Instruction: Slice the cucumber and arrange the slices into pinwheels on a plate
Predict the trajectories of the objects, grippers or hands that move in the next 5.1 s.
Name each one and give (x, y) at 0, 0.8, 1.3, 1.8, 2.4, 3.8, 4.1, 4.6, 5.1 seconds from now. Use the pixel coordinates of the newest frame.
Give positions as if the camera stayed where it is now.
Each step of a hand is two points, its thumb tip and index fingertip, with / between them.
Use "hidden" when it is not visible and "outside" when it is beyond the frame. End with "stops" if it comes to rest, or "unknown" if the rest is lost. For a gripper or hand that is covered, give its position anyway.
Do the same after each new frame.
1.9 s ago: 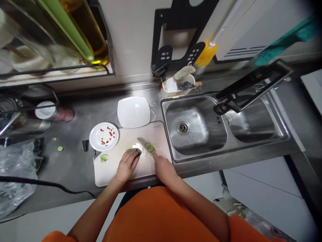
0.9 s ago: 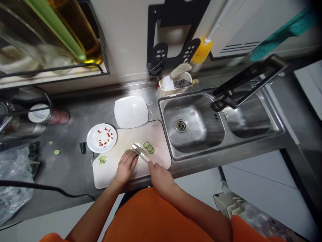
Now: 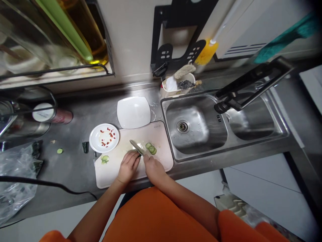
kitchen knife with black handle: (140, 149) (146, 158) (146, 157) (144, 155) (140, 150) (145, 156) (143, 154) (139, 150) (144, 150)
right hand: (149, 160)/(146, 160) (159, 173)/(155, 172) (158, 172)/(154, 171) (155, 168)/(152, 168) (149, 160)/(146, 160) (156, 171)/(152, 169) (154, 168)/(150, 166) (149, 162)/(146, 161) (156, 165)/(152, 159)

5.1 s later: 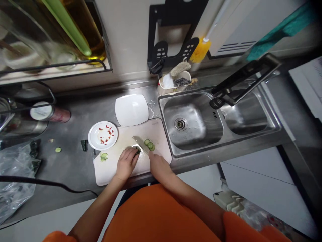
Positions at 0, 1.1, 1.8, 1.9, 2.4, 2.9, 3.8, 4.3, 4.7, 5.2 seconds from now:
kitchen knife with black handle: (143, 146) (143, 152) (139, 146) (138, 145) (145, 144) (143, 152) (141, 151) (139, 147) (138, 146) (141, 154)
dark green cucumber piece: (137, 150) (137, 150) (137, 150) (137, 150) (137, 150) (137, 151) (137, 151) (137, 150) (137, 151) (98, 167)
left hand: (138, 155)/(139, 150) (137, 155)/(138, 151) (137, 154)/(139, 151) (137, 155)/(139, 151) (137, 155)/(139, 150) (137, 155)/(138, 152) (137, 155)/(138, 151) (137, 155)/(139, 151) (138, 156)/(138, 151) (103, 165)/(96, 162)
right hand: (155, 160)/(151, 154) (154, 166)/(150, 165) (149, 158)/(145, 157) (148, 157)/(144, 157) (156, 158)/(151, 154) (155, 166)/(151, 165) (153, 164)/(149, 163) (149, 159)/(145, 159) (148, 158)/(145, 157) (156, 159)/(153, 158)

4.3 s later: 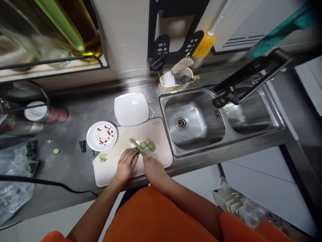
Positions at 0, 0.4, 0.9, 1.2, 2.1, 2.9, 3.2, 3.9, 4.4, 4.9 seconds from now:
kitchen knife with black handle: (139, 148) (138, 147) (142, 155) (143, 152) (157, 153) (154, 162) (162, 169) (149, 160) (147, 158) (141, 158)
dark green cucumber piece: (137, 151) (137, 152) (97, 168) (91, 171) (95, 177) stops
left hand: (137, 156)/(139, 152) (138, 157)/(138, 152) (103, 166)/(95, 163) (97, 167)/(83, 166) (153, 153)/(154, 147) (146, 144)/(143, 136) (154, 147)/(154, 142) (129, 151)/(131, 147) (133, 154)/(127, 149) (131, 153)/(129, 149)
right hand: (149, 160)/(146, 159) (149, 159)/(145, 157) (156, 160)/(153, 159) (157, 156)/(156, 155) (159, 155)/(159, 155) (164, 162)/(163, 163) (172, 170)/(170, 171) (160, 168)/(158, 168) (158, 167)/(155, 165) (155, 172)/(149, 165)

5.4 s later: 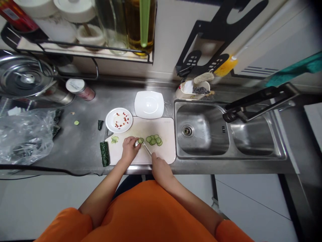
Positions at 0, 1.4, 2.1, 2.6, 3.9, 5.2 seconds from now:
kitchen knife with black handle: (148, 150) (154, 154) (155, 154) (156, 154) (153, 150) (153, 153)
round cucumber slice: (141, 141) (137, 140) (127, 137) stops
left hand: (139, 143)/(139, 139) (136, 139)/(135, 139) (147, 140)/(148, 135) (143, 141)/(143, 137) (144, 143)/(143, 139) (143, 142)/(142, 140)
right hand: (158, 163)/(153, 159) (167, 170)/(162, 165) (167, 169)/(163, 165) (168, 168)/(163, 164) (164, 163)/(159, 159) (165, 169)/(159, 165)

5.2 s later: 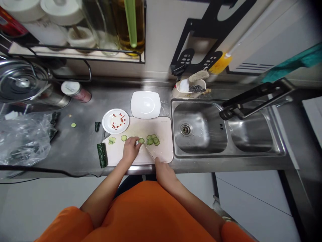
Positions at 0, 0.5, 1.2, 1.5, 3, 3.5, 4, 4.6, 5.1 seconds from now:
round cucumber slice: (141, 141) (124, 138) (124, 138) (124, 138) (124, 138) (124, 138) (124, 138) hidden hidden
round cucumber slice: hidden hidden (149, 140) (144, 140) (140, 140) (140, 140) (141, 141) (124, 138) (124, 138)
left hand: (141, 142)/(140, 140) (122, 137)/(121, 138) (149, 142)/(150, 141) (143, 140)/(143, 140) (139, 142)/(138, 138) (139, 141)/(138, 138) (138, 140)/(140, 142) (121, 138)/(122, 136) (148, 143)/(151, 139)
right hand: (162, 169)/(157, 164) (169, 171)/(161, 166) (168, 169)/(161, 165) (167, 168)/(161, 164) (157, 160)/(153, 158) (162, 167)/(157, 162) (169, 172)/(162, 167) (170, 171)/(163, 165) (170, 169)/(163, 165)

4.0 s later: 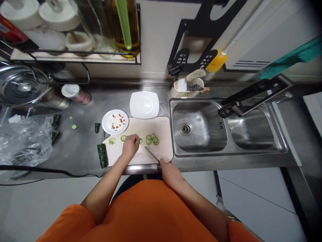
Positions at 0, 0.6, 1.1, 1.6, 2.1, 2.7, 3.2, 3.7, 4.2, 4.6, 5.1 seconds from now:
kitchen knife with black handle: (153, 155) (154, 155) (154, 155) (154, 154) (153, 150) (150, 149) (147, 147) (147, 147) (149, 150) (153, 153) (153, 153)
round cucumber slice: (140, 141) (124, 138) (123, 138) (123, 138) (123, 138) (123, 138) (123, 138) (123, 138) (123, 138) hidden hidden
round cucumber slice: hidden hidden (148, 141) (141, 140) (139, 139) (140, 139) (141, 139) (140, 139) (140, 139) (135, 138) (124, 138)
left hand: (138, 140)/(139, 142) (121, 138)/(122, 137) (148, 142)/(150, 139) (140, 139)/(140, 139) (139, 142)/(137, 137) (140, 142)/(138, 137) (139, 142)/(139, 137) (139, 142)/(139, 137) (139, 141)/(139, 138) (133, 139)/(133, 138) (121, 138)/(121, 137)
right hand: (169, 171)/(162, 166) (169, 170)/(162, 164) (169, 168)/(162, 164) (169, 168)/(162, 164) (167, 164)/(160, 159) (161, 161)/(156, 156) (157, 158)/(153, 154) (157, 157)/(153, 154) (161, 163)/(156, 158) (167, 168)/(161, 162) (167, 167)/(161, 161)

